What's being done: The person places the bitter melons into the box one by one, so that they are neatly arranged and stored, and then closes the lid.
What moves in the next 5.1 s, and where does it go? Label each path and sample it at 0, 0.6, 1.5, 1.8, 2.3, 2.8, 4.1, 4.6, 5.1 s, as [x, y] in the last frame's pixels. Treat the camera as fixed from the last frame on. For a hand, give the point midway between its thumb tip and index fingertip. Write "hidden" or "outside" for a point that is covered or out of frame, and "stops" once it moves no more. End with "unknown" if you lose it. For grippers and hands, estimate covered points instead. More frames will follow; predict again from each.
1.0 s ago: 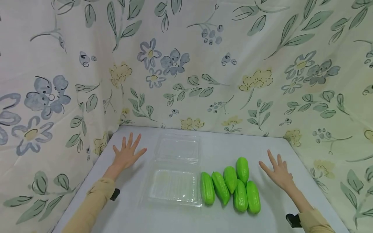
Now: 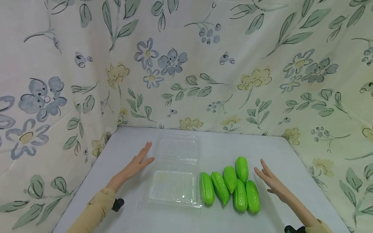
green bitter melon: [252, 197] [252, 197] [252, 197] [252, 197] [253, 196] [253, 196] [256, 187] [253, 182] [247, 180]
left hand: [151, 150] [156, 156] [158, 160] stops
right hand: [260, 165] [255, 175] [252, 184] [252, 186] [252, 185] [253, 185] [258, 176] [255, 171] [250, 169]

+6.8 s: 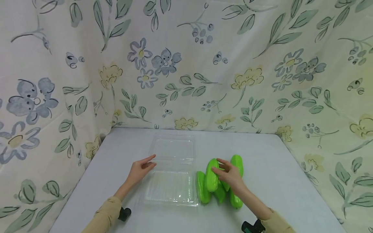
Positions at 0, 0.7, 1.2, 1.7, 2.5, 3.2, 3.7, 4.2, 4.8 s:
green bitter melon: [212, 175] [199, 179] [194, 178] [189, 176] [178, 178] [167, 181] [159, 184] [156, 184] [151, 185]
right hand: [215, 165] [199, 168] [196, 167] [190, 166] [178, 168] [167, 171] [159, 174] [156, 174] [153, 177]

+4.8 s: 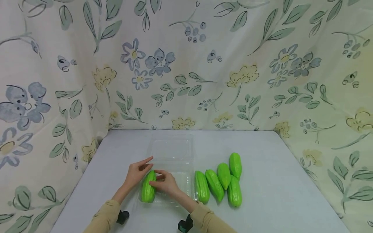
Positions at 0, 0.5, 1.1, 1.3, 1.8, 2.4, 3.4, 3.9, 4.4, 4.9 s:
right hand: [150, 178] [150, 179] [152, 178] [152, 179] [154, 177] [159, 176] [172, 172] [177, 172] [183, 169] [194, 163]

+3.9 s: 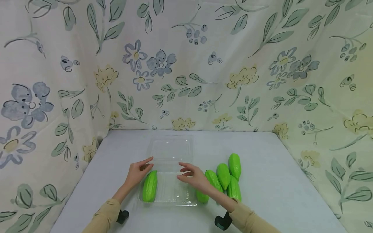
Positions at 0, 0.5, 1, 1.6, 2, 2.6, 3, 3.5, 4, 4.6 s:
right hand: [177, 171] [183, 169] [195, 163] [211, 161] [219, 161] [232, 168] [234, 177] [231, 183] stops

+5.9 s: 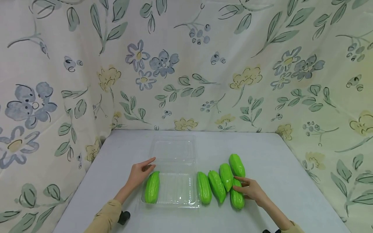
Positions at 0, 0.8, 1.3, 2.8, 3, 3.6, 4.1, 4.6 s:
green bitter melon: [237, 194] [237, 194] [237, 194] [241, 192] [241, 190] [242, 188] [241, 187] [238, 186]
right hand: [234, 184] [234, 185] [235, 185] [240, 182] [241, 181] [241, 179] [241, 178] [238, 178]

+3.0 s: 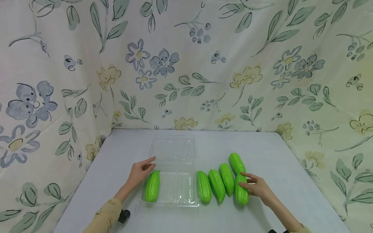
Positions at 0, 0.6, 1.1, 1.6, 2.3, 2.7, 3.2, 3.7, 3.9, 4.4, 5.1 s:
green bitter melon: [241, 189] [242, 187] [241, 186] [238, 185] [233, 183] [229, 181] [223, 180] [218, 178] [216, 177] [213, 176] [205, 174]
right hand: [241, 180] [241, 178] [241, 177] [238, 177] [233, 174] [230, 172] [224, 171] [220, 168] [218, 168] [215, 166] [207, 164]

